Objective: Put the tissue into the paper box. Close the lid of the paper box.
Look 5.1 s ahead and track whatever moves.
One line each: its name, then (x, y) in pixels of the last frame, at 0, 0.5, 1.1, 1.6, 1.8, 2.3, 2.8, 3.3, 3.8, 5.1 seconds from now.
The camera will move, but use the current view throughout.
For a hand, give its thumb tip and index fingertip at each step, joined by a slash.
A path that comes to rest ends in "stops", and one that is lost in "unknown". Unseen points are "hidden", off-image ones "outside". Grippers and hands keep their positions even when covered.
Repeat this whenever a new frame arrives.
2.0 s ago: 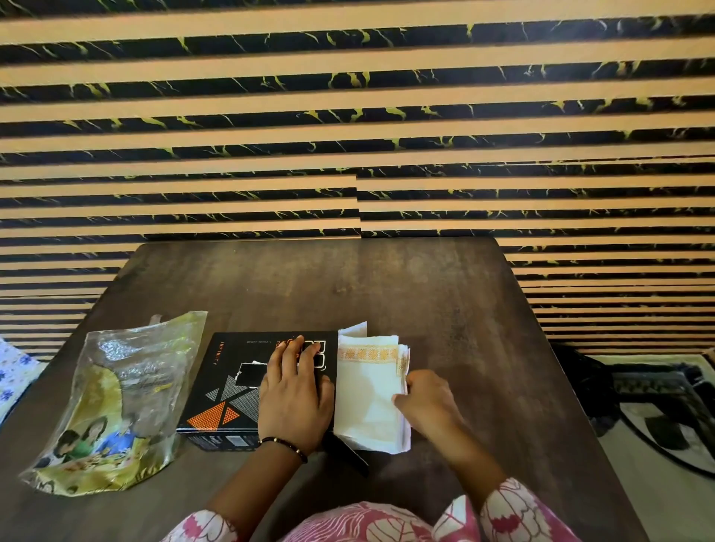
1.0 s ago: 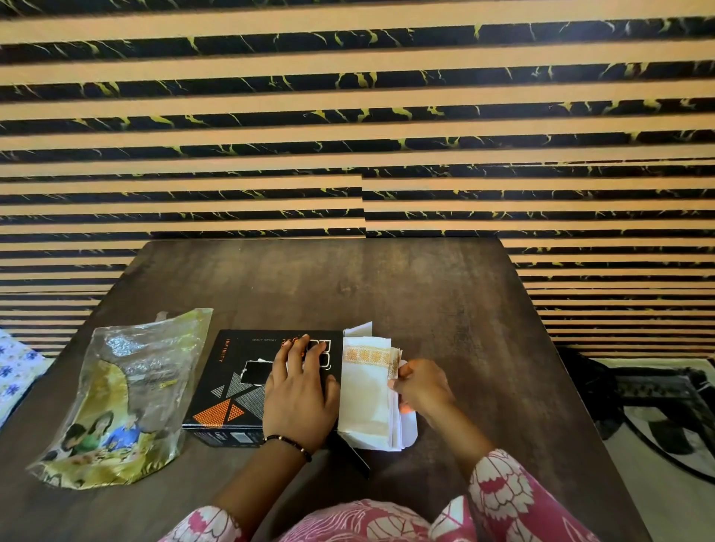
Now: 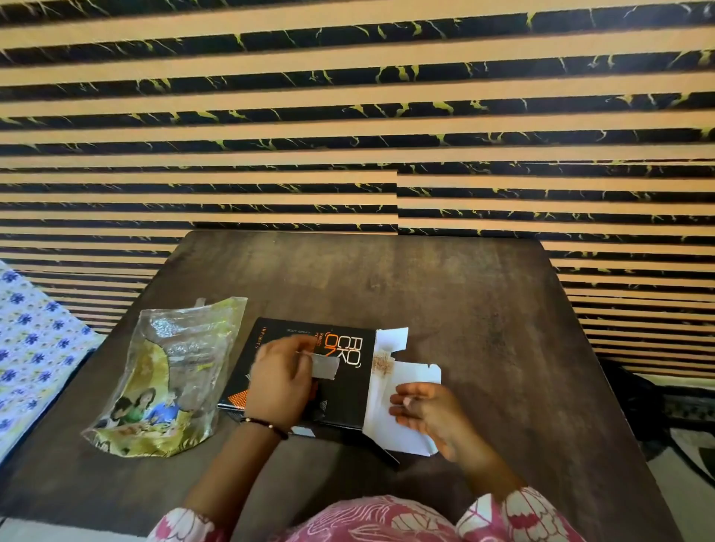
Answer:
left hand: (305, 350)/(314, 341) (285, 364)/(279, 343) (284, 365)/(280, 344) (413, 436)/(392, 358) (415, 435)/(390, 354) (410, 421)/(392, 356) (388, 397)/(415, 330) (397, 378)/(409, 329) (395, 361)/(397, 329) (361, 331)/(373, 316)
right hand: (403, 401)/(392, 390) (360, 395)/(341, 384) (377, 384)/(358, 371) (425, 358)/(409, 326) (427, 356)/(406, 325) (413, 379)/(398, 369) (427, 396)/(408, 379) (415, 411)/(404, 385) (432, 374)/(435, 356) (391, 367)/(367, 355)

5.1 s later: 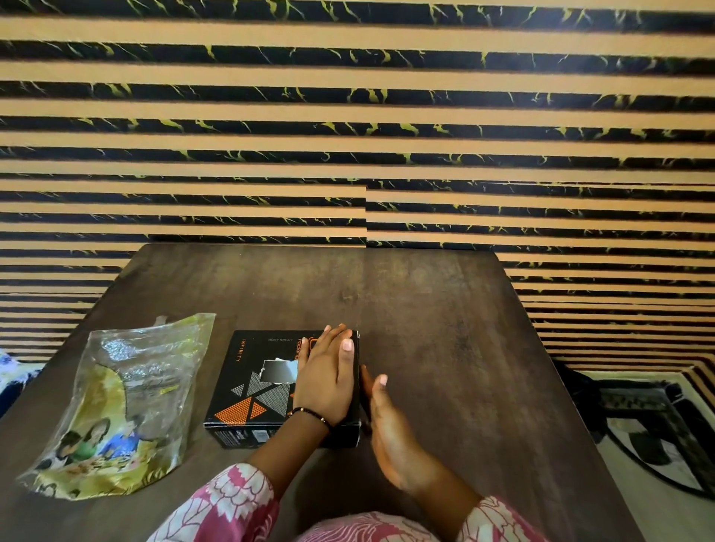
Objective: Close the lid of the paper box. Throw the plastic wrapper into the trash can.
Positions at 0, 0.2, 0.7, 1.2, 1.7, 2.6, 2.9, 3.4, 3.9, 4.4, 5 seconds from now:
black and orange paper box: (286, 388) (284, 389) (291, 386) (298, 331) (304, 257) (306, 251) stops
clear and yellow plastic wrapper: (123, 409) (123, 409) (123, 409) (123, 409) (123, 409) (123, 409) (131, 399) (205, 387) (228, 382) (257, 372) (304, 352)
left hand: (344, 341)/(352, 327) (334, 336)/(350, 326) (271, 393)/(270, 367) (280, 328)/(279, 312) (290, 246)/(287, 230) (254, 331)/(243, 296) (176, 420)/(148, 388) (253, 418)/(246, 373) (205, 449)/(194, 417) (246, 456)/(245, 437) (261, 419)/(263, 349)
right hand: (373, 376)/(348, 365) (364, 373)/(355, 363) (308, 389)/(321, 379) (313, 336)/(320, 324) (312, 253)/(322, 235) (289, 368)/(296, 330) (277, 449)/(290, 418) (315, 479)/(320, 436) (257, 451)/(281, 412) (250, 461)/(236, 445) (279, 410)/(282, 382)

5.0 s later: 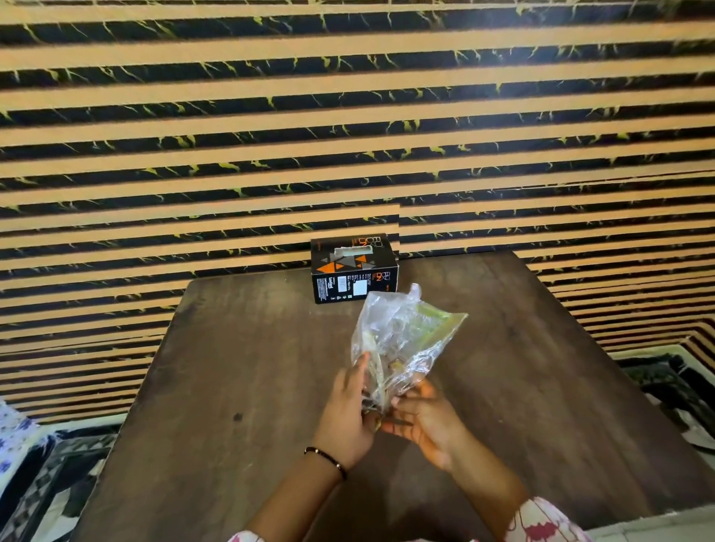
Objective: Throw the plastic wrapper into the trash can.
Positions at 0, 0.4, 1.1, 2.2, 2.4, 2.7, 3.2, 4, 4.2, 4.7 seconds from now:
clear and yellow plastic wrapper: (397, 350) (418, 367) (445, 383) (412, 429) (419, 426) (431, 429) (457, 447) (649, 475) (676, 488) (671, 406)
left hand: (374, 413)/(370, 348) (420, 407)/(431, 370) (533, 453)/(552, 393) (540, 489)/(525, 452) (538, 485)/(509, 425) (514, 483)/(508, 431) (510, 482)/(504, 470) outside outside outside
right hand: (389, 403)/(386, 377) (435, 399)/(429, 380) (556, 451)/(538, 403) (579, 520)/(531, 442) (560, 510)/(524, 446) (521, 473)/(514, 435) (545, 489)/(514, 443) outside outside outside

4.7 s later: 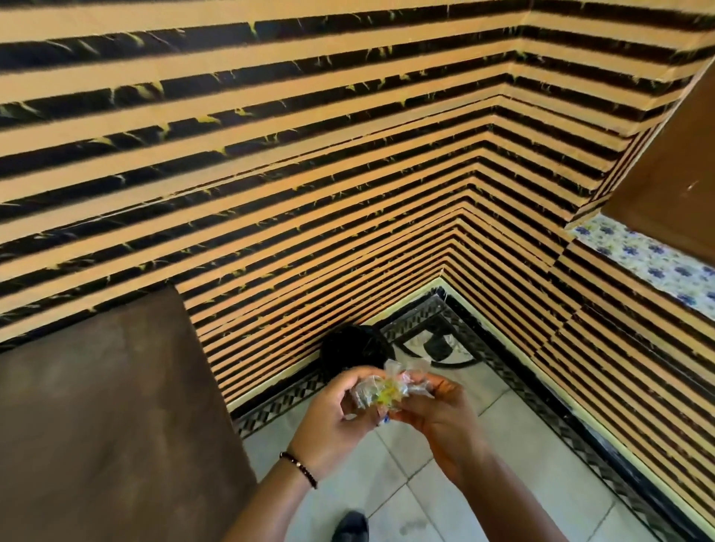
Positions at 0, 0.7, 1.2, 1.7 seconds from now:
clear and yellow plastic wrapper: (388, 390) (427, 286) (403, 293) (370, 336)
left hand: (394, 410)/(387, 377) (436, 289)/(423, 277) (397, 311)/(378, 300) (363, 362)/(350, 362)
right hand: (396, 397)/(389, 385) (435, 290)/(428, 279) (414, 299)/(407, 294) (375, 338)/(371, 331)

